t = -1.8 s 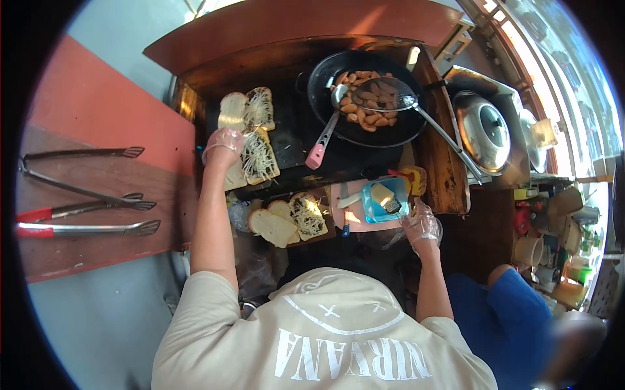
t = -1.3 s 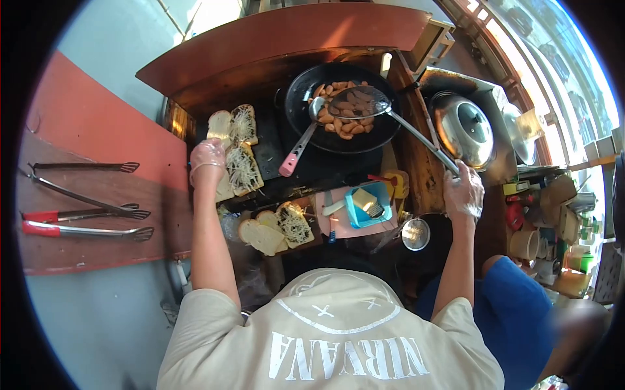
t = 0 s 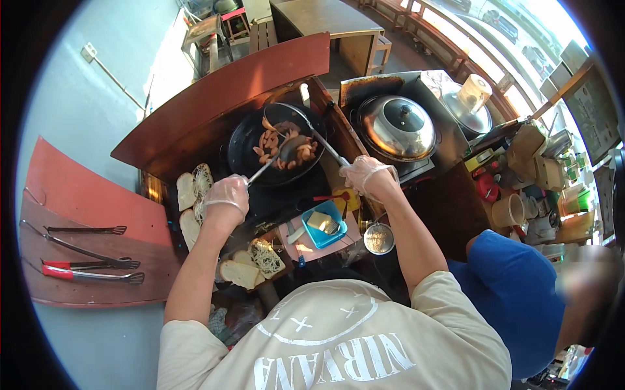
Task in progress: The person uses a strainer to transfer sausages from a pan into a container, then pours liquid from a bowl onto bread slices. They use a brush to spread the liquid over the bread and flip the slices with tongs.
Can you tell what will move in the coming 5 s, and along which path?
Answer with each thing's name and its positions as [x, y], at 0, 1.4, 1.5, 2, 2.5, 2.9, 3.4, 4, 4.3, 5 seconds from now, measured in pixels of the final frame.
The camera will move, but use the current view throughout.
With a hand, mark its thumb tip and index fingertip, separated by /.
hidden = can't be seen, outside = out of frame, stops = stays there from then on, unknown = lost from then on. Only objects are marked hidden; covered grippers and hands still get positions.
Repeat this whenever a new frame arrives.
wire mesh strainer with metal handle: [311, 131] [321, 112] [321, 111] [319, 105] [315, 116] [311, 137] [311, 129] [318, 122] [317, 127] [317, 112]
metal ladle with pink handle: [268, 164] [267, 157] [269, 159] [266, 149] [229, 150] [263, 176] [252, 174] [231, 159] [255, 163] [265, 156]
left hand: [242, 189]/[242, 189] [254, 181]/[254, 180] [257, 182]/[258, 182] [263, 166]/[258, 167] [222, 175]/[222, 175] [247, 198]/[244, 197] [231, 199]/[232, 189] [222, 185]/[220, 186] [239, 182]/[237, 185] [250, 179]/[250, 177]
right hand: [353, 185]/[350, 177] [363, 173]/[360, 166] [361, 169]/[360, 165] [355, 163]/[356, 162] [355, 171]/[353, 169] [357, 190]/[353, 181] [353, 179]/[353, 177] [360, 175]/[358, 172] [361, 180]/[359, 176] [353, 170]/[352, 167]

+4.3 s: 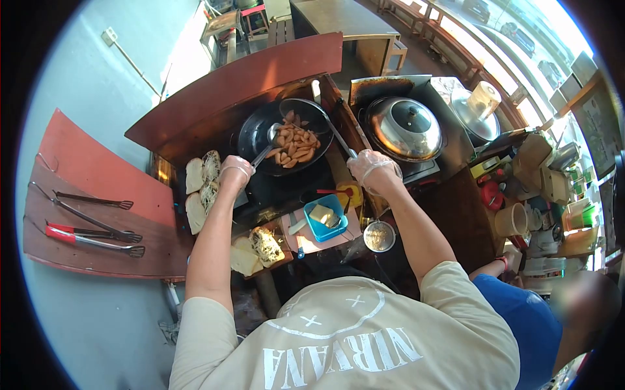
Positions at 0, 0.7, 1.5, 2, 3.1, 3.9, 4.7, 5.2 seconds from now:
wire mesh strainer with metal handle: [325, 121] [325, 107] [319, 125] [321, 124] [316, 136] [326, 120] [317, 144] [318, 142]
metal ladle with pink handle: [264, 153] [273, 146] [261, 171] [251, 132] [259, 151] [237, 134] [256, 155] [251, 143]
left hand: [246, 169]/[243, 171] [256, 165]/[256, 164] [243, 181]/[241, 179] [233, 151]/[234, 150] [240, 168]/[240, 164] [217, 146]/[219, 146] [235, 169]/[235, 165] [232, 152]/[233, 149]
right hand: [363, 173]/[361, 169] [355, 163]/[355, 161] [352, 161]/[357, 165] [354, 138]/[357, 147] [352, 154]/[355, 160] [354, 149]/[360, 159] [351, 165]/[352, 175] [349, 163]/[350, 172]

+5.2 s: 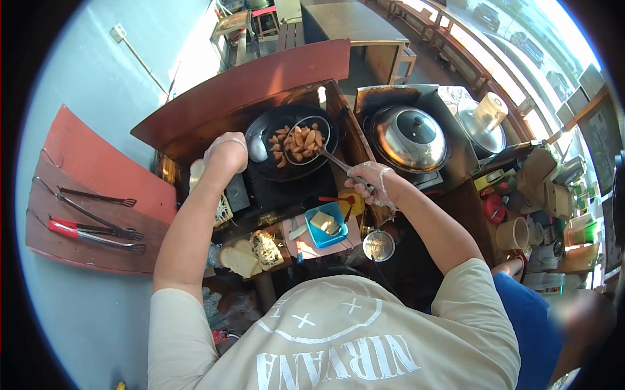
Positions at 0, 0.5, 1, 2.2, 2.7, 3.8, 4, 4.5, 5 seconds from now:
wire mesh strainer with metal handle: [320, 151] [331, 139] [332, 146] [298, 150] [291, 136] [293, 169] [293, 168] [292, 160] [290, 140]
metal ladle with pink handle: [253, 150] [272, 171] [282, 158] [235, 141] [237, 159] [259, 148] [253, 147] [236, 145] [254, 151]
left hand: [235, 159]/[235, 155] [258, 187]/[255, 184] [277, 173]/[274, 173] [220, 155]/[221, 158] [218, 167]/[221, 163] [248, 163]/[247, 160] [240, 164]/[239, 159] [222, 162]/[223, 163] [241, 165]/[242, 167]
right hand: [350, 174]/[351, 183] [369, 162]/[370, 173] [374, 170]/[375, 182] [329, 183]/[328, 192] [325, 168]/[325, 179] [320, 194]/[319, 205] [316, 191]/[315, 201] [319, 195]/[321, 202] [325, 181]/[325, 186]

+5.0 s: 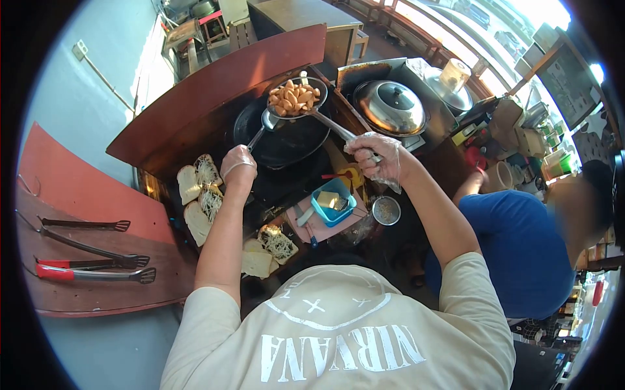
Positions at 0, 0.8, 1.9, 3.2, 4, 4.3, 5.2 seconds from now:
wire mesh strainer with metal handle: [311, 111] [319, 134] [310, 107] [311, 145] [299, 134] [291, 135] [301, 135]
metal ladle with pink handle: [257, 137] [257, 127] [271, 140] [241, 135] [250, 153] stops
left hand: [245, 154]/[245, 157] [243, 145]/[240, 140] [256, 157]/[255, 151] [229, 159]/[228, 152] [299, 156]/[304, 158] [296, 163]/[298, 163] [309, 170]/[310, 168]
right hand: [353, 144]/[354, 149] [355, 164]/[357, 168] [356, 143]/[359, 148] [325, 180]/[330, 179] [434, 138]/[423, 138] [476, 162]/[482, 165] [481, 189]/[484, 192]

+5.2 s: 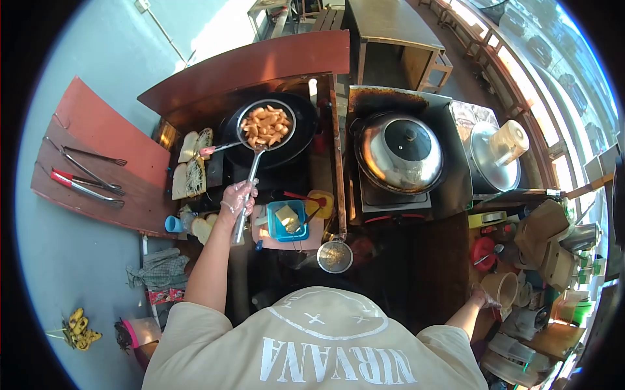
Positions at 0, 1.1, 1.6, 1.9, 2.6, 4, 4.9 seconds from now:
wire mesh strainer with metal handle: [260, 148] [244, 116] [259, 142] [254, 138] [251, 142] [250, 136] [234, 102]
translucent plastic jug container: [499, 291] [503, 292] [342, 151] [294, 134] [288, 127] [304, 126] [287, 116]
left hand: [250, 184]/[256, 182] [222, 163]/[232, 160] [229, 174]/[235, 174] [223, 170]/[227, 173] [217, 169]/[219, 174] [212, 164]/[220, 164] [191, 143]/[198, 143]
right hand: [473, 289]/[475, 293] [499, 302]/[498, 293] [381, 170]/[371, 168] [318, 130]/[328, 141] [297, 114]/[320, 131] [311, 114]/[328, 132] [286, 99]/[298, 107]

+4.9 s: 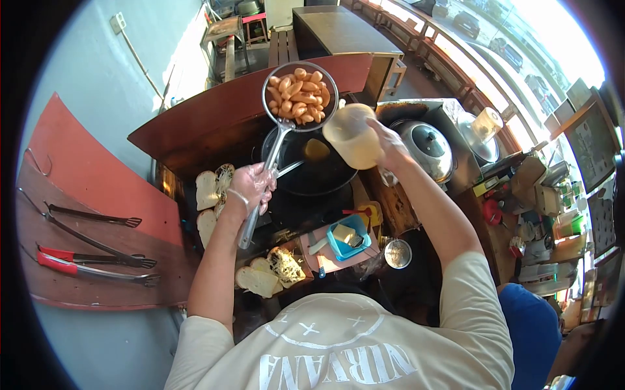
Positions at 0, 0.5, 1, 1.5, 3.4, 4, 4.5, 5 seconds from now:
wire mesh strainer with metal handle: [286, 126] [289, 122] [262, 117] [295, 167] [315, 167] stops
translucent plastic jug container: [354, 136] [319, 139] [341, 135] [495, 233] [509, 233] stops
clear plastic bowl of yellow liquid: hidden hidden hidden [541, 239] [536, 231] [506, 155] [216, 251] [217, 218]
green basting brush: hidden hidden hidden hidden hidden hidden [224, 257] [219, 224]
left hand: [275, 173]/[280, 172] [274, 173]/[269, 173] [262, 165]/[265, 177] [286, 189]/[290, 193] [246, 229]/[232, 217] [338, 219]/[338, 202] [231, 280]/[224, 260] [212, 226]/[210, 221]
right hand: [370, 119]/[366, 126] [328, 116]/[321, 124] [371, 124]/[353, 126] [512, 251]/[502, 241] [542, 231]/[540, 228] [528, 172]/[517, 175] [253, 239]/[256, 247] [243, 225]/[250, 229]

